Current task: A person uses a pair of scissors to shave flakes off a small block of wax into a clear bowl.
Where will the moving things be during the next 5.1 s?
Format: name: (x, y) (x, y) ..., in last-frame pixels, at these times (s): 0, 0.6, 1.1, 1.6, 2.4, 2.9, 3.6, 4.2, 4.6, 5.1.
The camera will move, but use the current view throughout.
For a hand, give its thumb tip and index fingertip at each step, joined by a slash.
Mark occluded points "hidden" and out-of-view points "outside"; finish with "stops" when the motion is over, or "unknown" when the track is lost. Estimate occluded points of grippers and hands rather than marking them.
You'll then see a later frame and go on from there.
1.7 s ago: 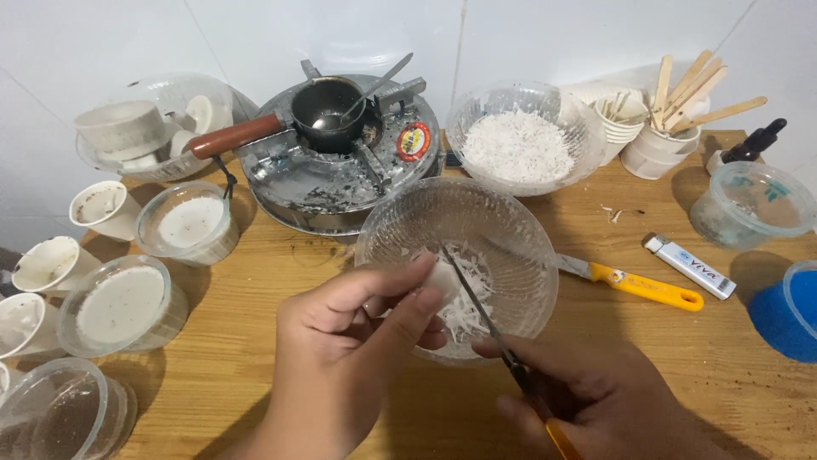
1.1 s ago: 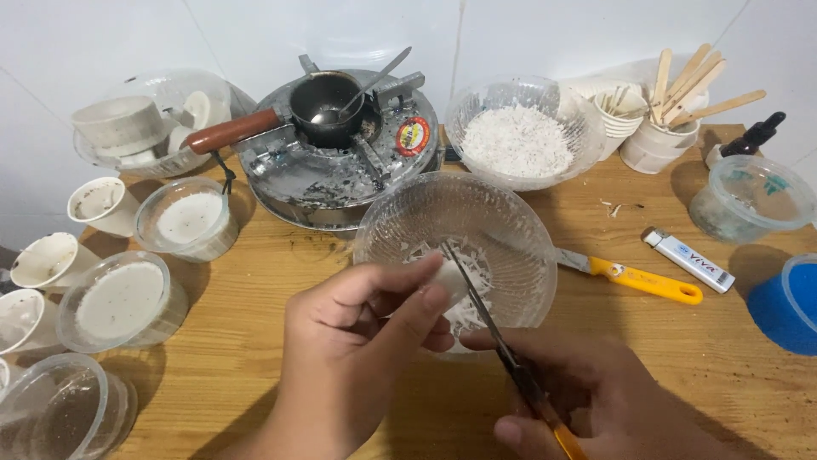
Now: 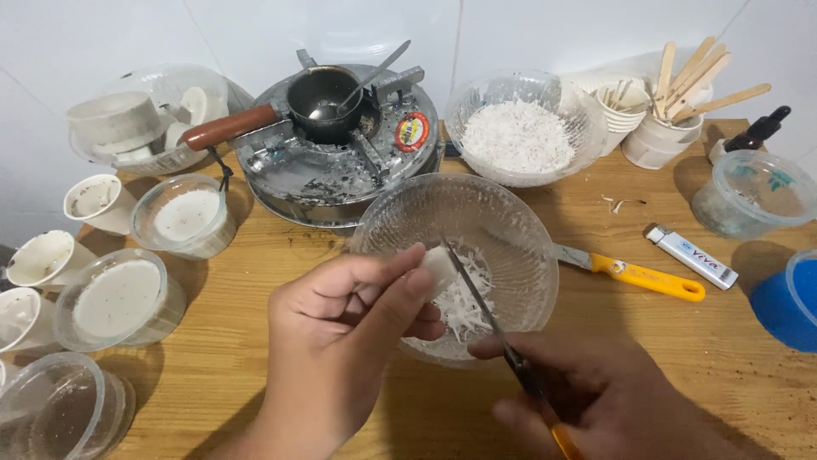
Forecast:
small white wax block: (437, 270) (416, 256) (435, 269) (431, 266) (439, 272) (439, 271) (422, 258) (442, 272) (450, 279) (443, 273)
left hand: (424, 282)/(426, 260) (406, 266)/(407, 248) (427, 278)/(428, 262) (420, 276)/(422, 256) (424, 285)/(426, 262) (426, 283)/(427, 262) (411, 267)/(413, 254) (429, 284)/(430, 262) (435, 293)/(438, 274) (428, 286)/(432, 266)
right hand: (497, 409)/(472, 359) (504, 400)/(479, 358) (499, 413)/(479, 356) (502, 413)/(478, 364) (503, 402)/(487, 379) (503, 411)/(491, 387) (510, 404)/(492, 378) (499, 419)/(487, 383) (506, 399)/(503, 403) (503, 407)/(500, 395)

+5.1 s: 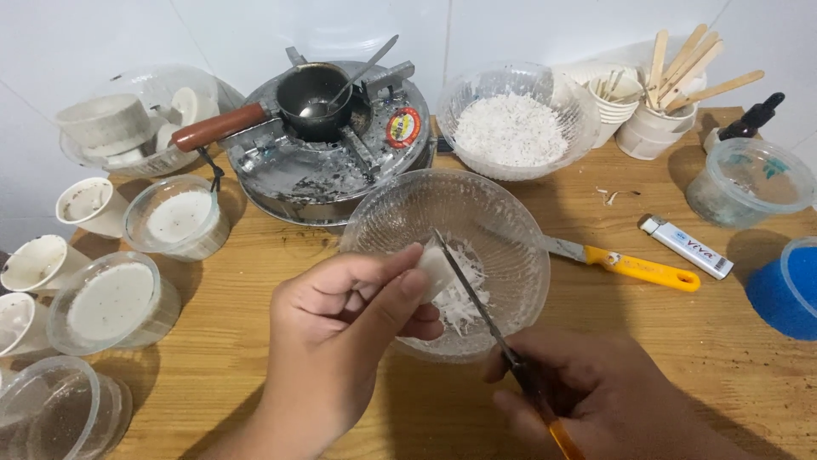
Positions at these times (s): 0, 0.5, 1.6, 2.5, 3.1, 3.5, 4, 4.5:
small white wax block: (433, 270) (449, 251) (438, 268) (429, 258) (441, 268) (451, 278) (438, 264) (445, 274)
left hand: (417, 283)/(422, 263) (435, 254)/(427, 267) (427, 276)/(431, 253) (414, 266)/(419, 244) (424, 276)/(431, 254) (440, 289)/(442, 271) (424, 272)/(429, 248) (432, 281)/(439, 259)
right hand: (498, 402)/(495, 390) (494, 401)/(486, 369) (495, 411)/(490, 384) (501, 395)/(510, 399) (499, 405)/(503, 398) (505, 396)/(518, 409) (500, 394)/(509, 398) (505, 395)/(523, 403)

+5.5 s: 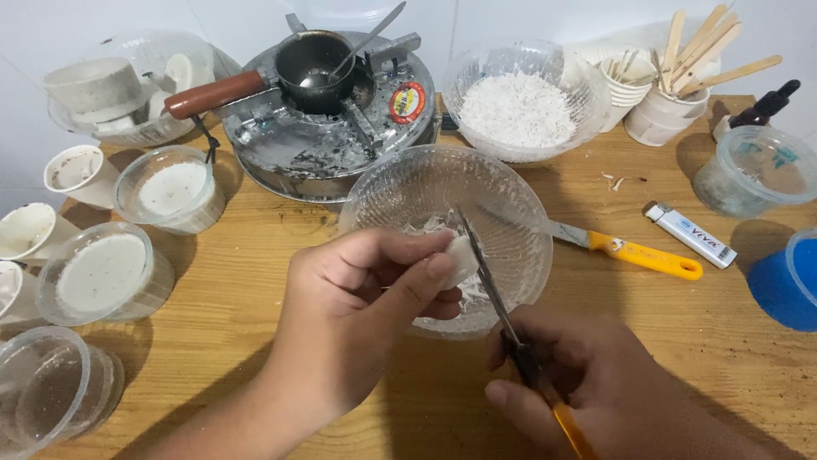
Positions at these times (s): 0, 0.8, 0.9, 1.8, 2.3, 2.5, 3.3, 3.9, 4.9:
small white wax block: (460, 259) (443, 249) (443, 243) (438, 235) (444, 252) (437, 246) (433, 239) (442, 248) (440, 250)
left hand: (449, 266)/(450, 254) (428, 251)/(438, 234) (422, 244)/(440, 222) (437, 259)/(442, 218) (452, 281)/(439, 235) (447, 274)/(437, 230) (442, 267)/(428, 225) (448, 274)/(440, 236) (450, 275)/(443, 237)
right hand: (490, 392)/(501, 383) (489, 371)/(513, 381) (490, 366)/(504, 374) (483, 385)/(485, 360) (481, 383)/(488, 365) (487, 369)/(505, 383) (496, 371)/(515, 379) (490, 384)/(504, 378) (489, 385)/(511, 381)

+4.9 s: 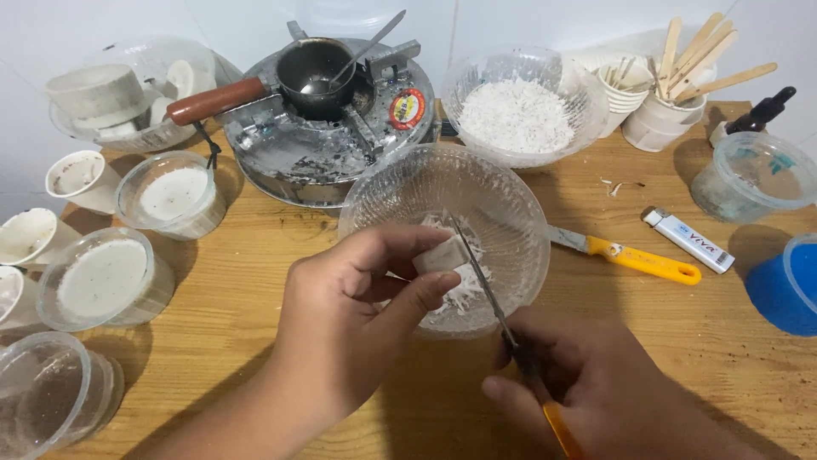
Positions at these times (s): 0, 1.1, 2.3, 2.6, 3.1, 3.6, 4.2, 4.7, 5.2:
small white wax block: (440, 256) (423, 236) (441, 252) stops
left hand: (451, 281)/(443, 243) (437, 267)/(421, 229) (451, 279)/(441, 241) (449, 280)/(439, 245) (447, 277)/(437, 240) (449, 283)/(439, 243) (442, 273)/(428, 241) (446, 281)/(433, 246) (445, 278)/(435, 242)
right hand: (490, 390)/(511, 386) (497, 375)/(533, 384) (491, 385)/(510, 389) (490, 380)/(519, 388) (487, 381)/(502, 384) (484, 383)/(518, 390) (492, 372)/(538, 382) (490, 380)/(529, 390) (487, 380)/(522, 385)

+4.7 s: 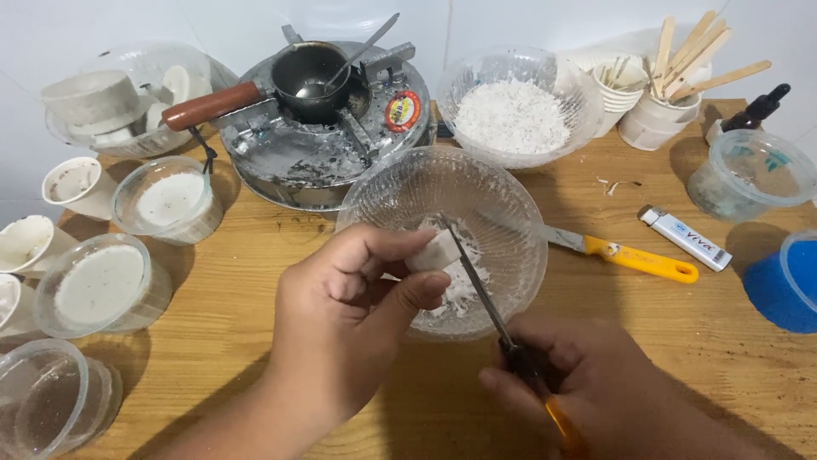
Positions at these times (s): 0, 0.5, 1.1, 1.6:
right hand: (488, 381)/(527, 391) (485, 382)/(520, 386) (478, 396)/(509, 392) (487, 376)/(539, 385)

